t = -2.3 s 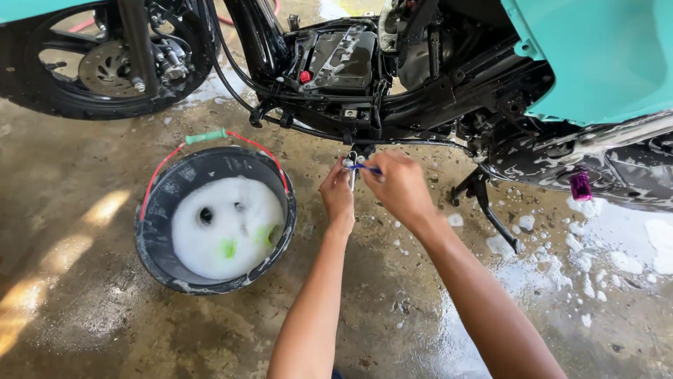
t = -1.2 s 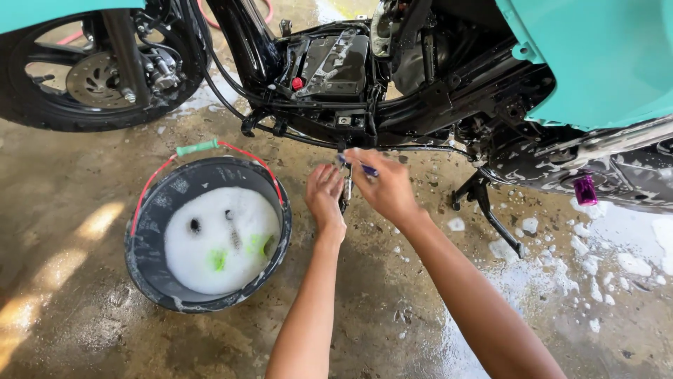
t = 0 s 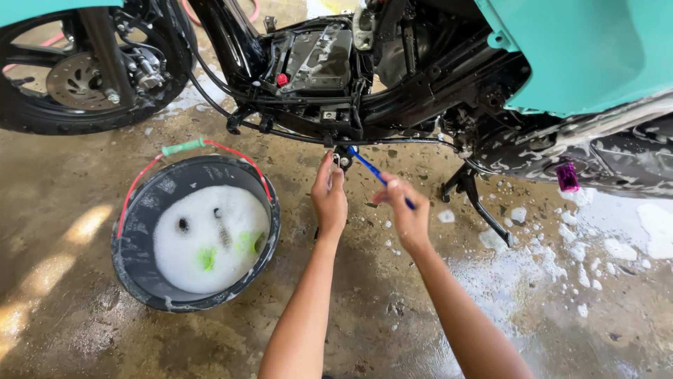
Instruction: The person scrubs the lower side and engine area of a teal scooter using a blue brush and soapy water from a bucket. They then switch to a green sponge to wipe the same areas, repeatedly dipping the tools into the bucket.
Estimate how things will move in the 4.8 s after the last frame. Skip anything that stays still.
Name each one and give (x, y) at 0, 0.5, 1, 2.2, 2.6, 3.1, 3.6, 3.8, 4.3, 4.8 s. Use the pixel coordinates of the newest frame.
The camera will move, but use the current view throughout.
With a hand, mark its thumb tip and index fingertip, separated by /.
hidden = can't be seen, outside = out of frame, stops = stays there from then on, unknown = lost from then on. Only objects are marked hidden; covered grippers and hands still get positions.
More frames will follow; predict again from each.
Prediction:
blue toothbrush: (380, 176) (381, 179) (359, 174) (353, 186) (342, 203) (357, 183) (399, 165) (368, 180) (400, 158) (382, 156)
left hand: (340, 171)/(332, 152) (346, 165)/(345, 149) (341, 169)/(333, 150) (343, 167)/(331, 151) (327, 173)/(334, 179) (333, 169)/(324, 166) (357, 150)/(355, 147) (342, 144)/(352, 141) (359, 143)/(362, 144) (358, 144)/(363, 143)
right hand: (392, 184)/(381, 176) (390, 186)/(381, 175) (362, 182)/(357, 170) (359, 202)/(352, 212) (347, 221)/(341, 229) (358, 196)/(354, 209) (391, 187)/(379, 205) (372, 197)/(371, 215) (410, 168)/(403, 176) (390, 165)/(385, 170)

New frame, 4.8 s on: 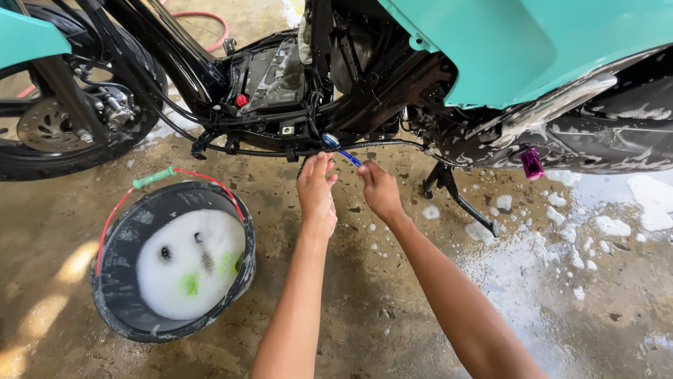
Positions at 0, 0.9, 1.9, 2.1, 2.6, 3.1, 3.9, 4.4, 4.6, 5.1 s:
blue toothbrush: (352, 160) (367, 141) (414, 135) (394, 164) (414, 151) (413, 149) (450, 169) (465, 175) (471, 174) (476, 166)
left hand: (322, 153)/(328, 151) (301, 154)/(284, 153) (375, 150)/(356, 111) (386, 155)/(370, 114) (379, 177)/(383, 142) (385, 182)/(395, 166) (428, 176)/(427, 155) (449, 172)/(438, 151) (449, 174)/(434, 149) (456, 185)/(446, 154)
right hand: (361, 168)/(358, 173) (373, 163)/(373, 164) (423, 152)/(422, 150) (395, 169)/(399, 176) (424, 175)/(412, 180) (417, 171)/(400, 187) (453, 190)/(452, 198) (475, 191)/(478, 189) (484, 191)/(489, 186) (493, 181)/(493, 175)

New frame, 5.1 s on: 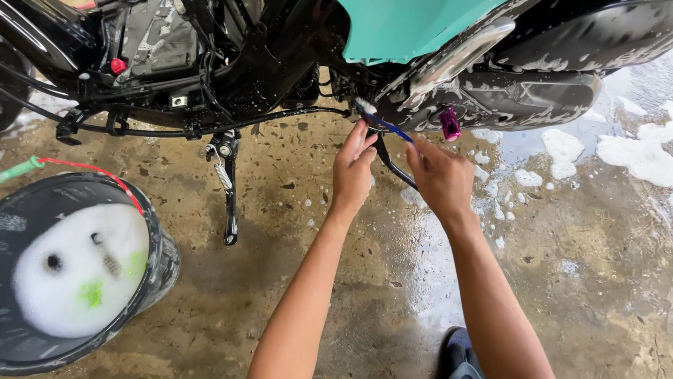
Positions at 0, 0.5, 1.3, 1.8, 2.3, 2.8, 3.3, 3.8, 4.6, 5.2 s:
blue toothbrush: (394, 130) (365, 159) (338, 162) (320, 164) (390, 153) (401, 147) (417, 143) (421, 154) (392, 156) (396, 145)
left hand: (375, 151)/(364, 119) (350, 167)/(356, 155) (108, 232)/(115, 227) (272, 135)/(277, 122) (382, 163)/(383, 145) (374, 167)/(366, 143) (402, 183)/(397, 153) (404, 179)/(400, 162) (369, 154)/(365, 150) (392, 147)/(385, 132)
right hand: (411, 144)/(411, 139) (378, 173)/(380, 168) (117, 246)/(123, 248) (346, 184)/(337, 170) (396, 164)/(393, 156) (411, 165)/(404, 149) (426, 149)/(424, 151) (433, 150)/(445, 156) (404, 163)/(399, 162) (404, 158)/(400, 148)

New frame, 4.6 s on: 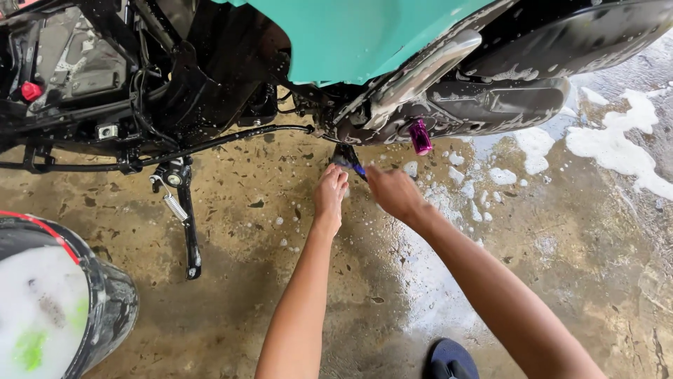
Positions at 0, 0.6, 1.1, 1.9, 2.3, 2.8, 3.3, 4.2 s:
blue toothbrush: (360, 171) (362, 160) (334, 164) outside hidden hidden hidden hidden
green shaggy sponge: (30, 350) (30, 350) (30, 350) (30, 350) (32, 333) outside outside (283, 45)
left hand: (335, 170)/(331, 164) (358, 164)/(350, 146) (351, 165)/(335, 154) outside (6, 269)/(19, 258) outside/(21, 241) (59, 46)/(49, 27) (257, 57)/outside
right hand: (372, 178)/(367, 176) (371, 175)/(366, 163) (348, 182)/(346, 179) (50, 314)/(49, 292) (52, 301)/(74, 289) outside (61, 56)/(5, 24) (301, 79)/(298, 59)

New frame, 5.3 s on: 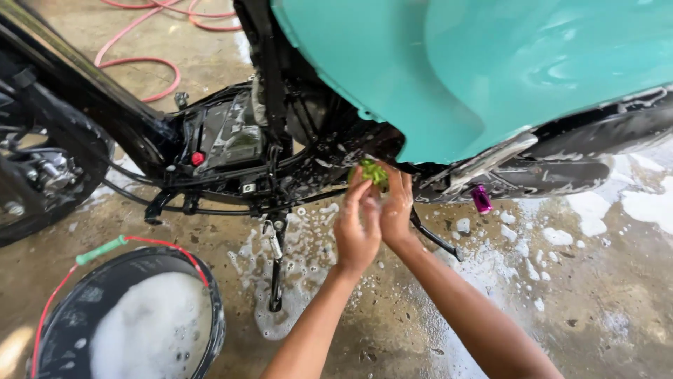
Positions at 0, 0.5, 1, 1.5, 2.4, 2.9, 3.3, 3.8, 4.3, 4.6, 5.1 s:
green shaggy sponge: (373, 174) (354, 182) (375, 174) (401, 179) (437, 196) (408, 224) (352, 189) (341, 180) (334, 209) (342, 188) (338, 193)
left hand: (371, 196)/(368, 174) (350, 201)/(344, 186) (383, 193)/(364, 167) (411, 167)/(405, 151) (418, 186)/(421, 180) (390, 227)/(389, 224) (345, 195)/(336, 188) (346, 176)/(327, 184) (332, 206)/(323, 205) (347, 201)/(345, 198) (321, 203)/(318, 202)
right hand: (364, 180)/(371, 159) (356, 193)/(354, 182) (385, 196)/(385, 187) (419, 192)/(417, 182) (435, 203)/(435, 191) (420, 238)/(414, 225) (367, 197)/(368, 184) (354, 170)/(349, 175) (355, 220)/(356, 200) (359, 183)/(359, 181) (352, 200)/(350, 199)

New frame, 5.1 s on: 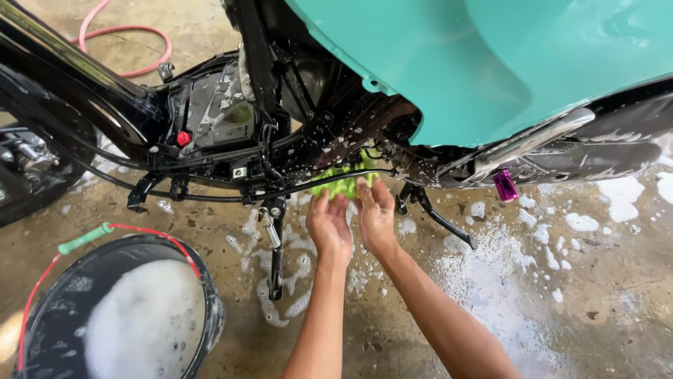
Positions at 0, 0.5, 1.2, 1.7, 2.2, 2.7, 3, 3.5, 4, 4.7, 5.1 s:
green shaggy sponge: (345, 180) (343, 201) (278, 202) (260, 148) (258, 210) (270, 208) (277, 222) (272, 242) (274, 229) (293, 232) (390, 193)
left hand: (327, 191)/(324, 190) (335, 207)/(335, 203) (271, 206)/(267, 205) (241, 222)/(245, 212) (264, 234)/(274, 225) (246, 240)/(253, 234) (238, 226)/(238, 205) (260, 223)/(251, 212) (236, 220)/(252, 216) (295, 240)/(277, 245) (367, 230)/(355, 209)
right hand: (361, 189)/(358, 187) (343, 225)/(332, 197) (304, 204)/(294, 196) (281, 166)/(240, 164) (258, 235)/(243, 231) (257, 248)/(256, 233) (284, 229)/(281, 216) (278, 209)/(279, 212) (285, 205)/(290, 212) (299, 248)/(296, 221) (414, 200)/(404, 194)

